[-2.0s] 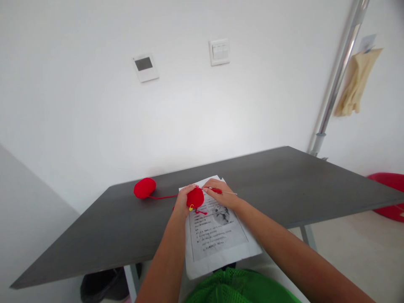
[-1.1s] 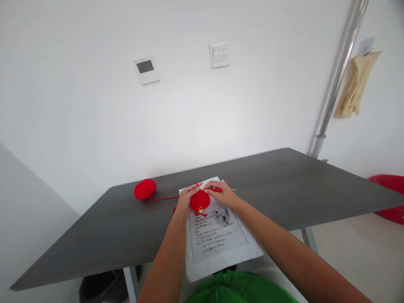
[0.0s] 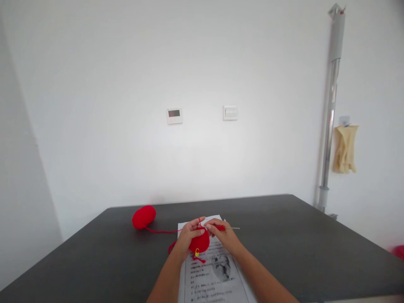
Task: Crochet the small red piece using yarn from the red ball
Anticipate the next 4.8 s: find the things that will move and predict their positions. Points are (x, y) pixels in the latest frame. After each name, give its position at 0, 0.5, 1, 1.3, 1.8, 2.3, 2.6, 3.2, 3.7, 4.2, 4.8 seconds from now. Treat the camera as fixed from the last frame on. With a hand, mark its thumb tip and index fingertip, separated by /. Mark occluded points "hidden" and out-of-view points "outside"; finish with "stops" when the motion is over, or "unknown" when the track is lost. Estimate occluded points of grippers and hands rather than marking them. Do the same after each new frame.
small red crocheted piece with yellow stitch marker: (200, 242) (198, 241) (196, 241) (192, 243) (191, 248) (192, 249) (192, 249) (194, 250) (196, 243) (199, 242) (199, 238)
metal crochet hook with red grip: (220, 227) (222, 226) (224, 223) (224, 226) (226, 224) (227, 223) (226, 224) (228, 221) (225, 224) (222, 228) (224, 225)
left hand: (205, 232)/(206, 218) (203, 230)/(203, 218) (201, 230)/(203, 219) (199, 233)/(202, 223) (199, 238)/(204, 229) (199, 240)/(204, 232) (199, 240)/(204, 231) (202, 240)/(203, 233) (203, 233)/(204, 225) (204, 232)/(204, 220) (202, 229)/(203, 222)
right hand: (207, 225)/(204, 229) (209, 223)/(206, 228) (212, 220)/(209, 227) (212, 225)/(209, 229) (214, 226)/(212, 231) (215, 224)/(213, 229) (214, 225)/(212, 230) (217, 223)/(215, 228) (212, 222)/(210, 227) (208, 227)/(206, 227) (210, 224)/(208, 226)

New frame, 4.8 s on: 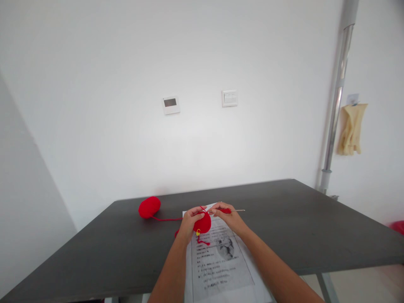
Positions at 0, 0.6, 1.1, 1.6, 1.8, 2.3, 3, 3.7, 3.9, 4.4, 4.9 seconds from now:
metal crochet hook with red grip: (226, 210) (228, 210) (227, 213) (224, 215) (223, 216) (220, 218) stops
left hand: (206, 215)/(206, 208) (206, 216)/(206, 209) (206, 217)/(207, 210) (205, 218)/(207, 210) (204, 218)/(206, 211) (202, 216)/(205, 210) (206, 216)/(207, 211) (202, 207)/(204, 210) (202, 209)/(204, 211) (201, 210)/(203, 214) (206, 213)/(206, 207)
right hand: (213, 210)/(210, 212) (215, 209)/(210, 213) (213, 212)/(211, 217) (213, 213)/(211, 219) (211, 214)/(210, 219) (211, 215)/(210, 221) (209, 217)/(209, 222) (210, 218)/(208, 218) stops

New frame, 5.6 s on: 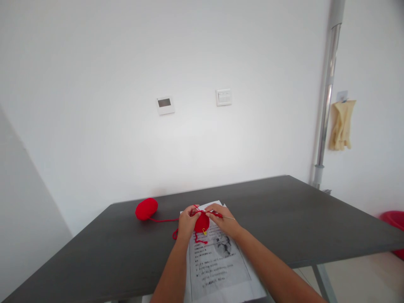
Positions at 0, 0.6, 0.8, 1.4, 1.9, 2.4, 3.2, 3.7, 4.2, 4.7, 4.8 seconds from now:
metal crochet hook with red grip: (218, 215) (224, 207) (225, 208) (225, 206) (221, 211) (221, 213) stops
left hand: (200, 212)/(200, 206) (202, 214)/(202, 211) (202, 215)/(202, 214) (204, 214)/(204, 211) (206, 216)/(207, 208) (202, 209)/(203, 210) (199, 211)/(202, 211) unknown

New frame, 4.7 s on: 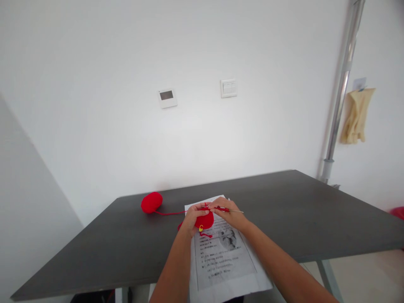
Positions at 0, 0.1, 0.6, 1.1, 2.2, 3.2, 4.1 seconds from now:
metal crochet hook with red grip: (225, 210) (225, 210) (227, 205) (228, 203) (229, 203) (230, 200) (225, 208)
right hand: (213, 210)/(209, 210) (213, 210)/(209, 210) (214, 205)/(212, 206) (215, 205)/(213, 207) (216, 206)/(216, 208) (218, 203)/(218, 204) (212, 208)/(211, 209)

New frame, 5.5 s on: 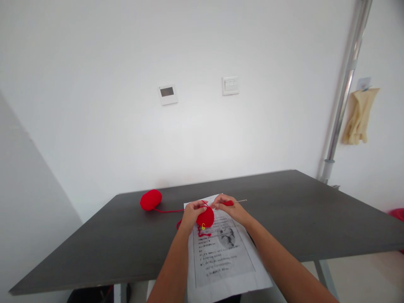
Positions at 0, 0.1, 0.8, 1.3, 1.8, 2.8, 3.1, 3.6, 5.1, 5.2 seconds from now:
metal crochet hook with red grip: (229, 203) (228, 204) (224, 211) (224, 211) (223, 215) (223, 213) (224, 206) (227, 202) (226, 205) (225, 205)
left hand: (207, 209)/(208, 203) (207, 209)/(207, 202) (206, 207)/(206, 202) (206, 202)/(206, 197) (203, 202)/(204, 203) (206, 205)/(205, 197) (205, 205)/(204, 198) (207, 208)/(206, 202) (206, 203)/(209, 201) (206, 202)/(208, 202)
right hand: (215, 204)/(215, 206) (215, 204)/(214, 207) (213, 208)/(211, 212) (212, 208)/(210, 208) (211, 211)/(207, 209) (212, 209)/(210, 208) (213, 205)/(211, 207) (216, 204)/(216, 207) (213, 206)/(211, 207) (213, 207)/(211, 207)

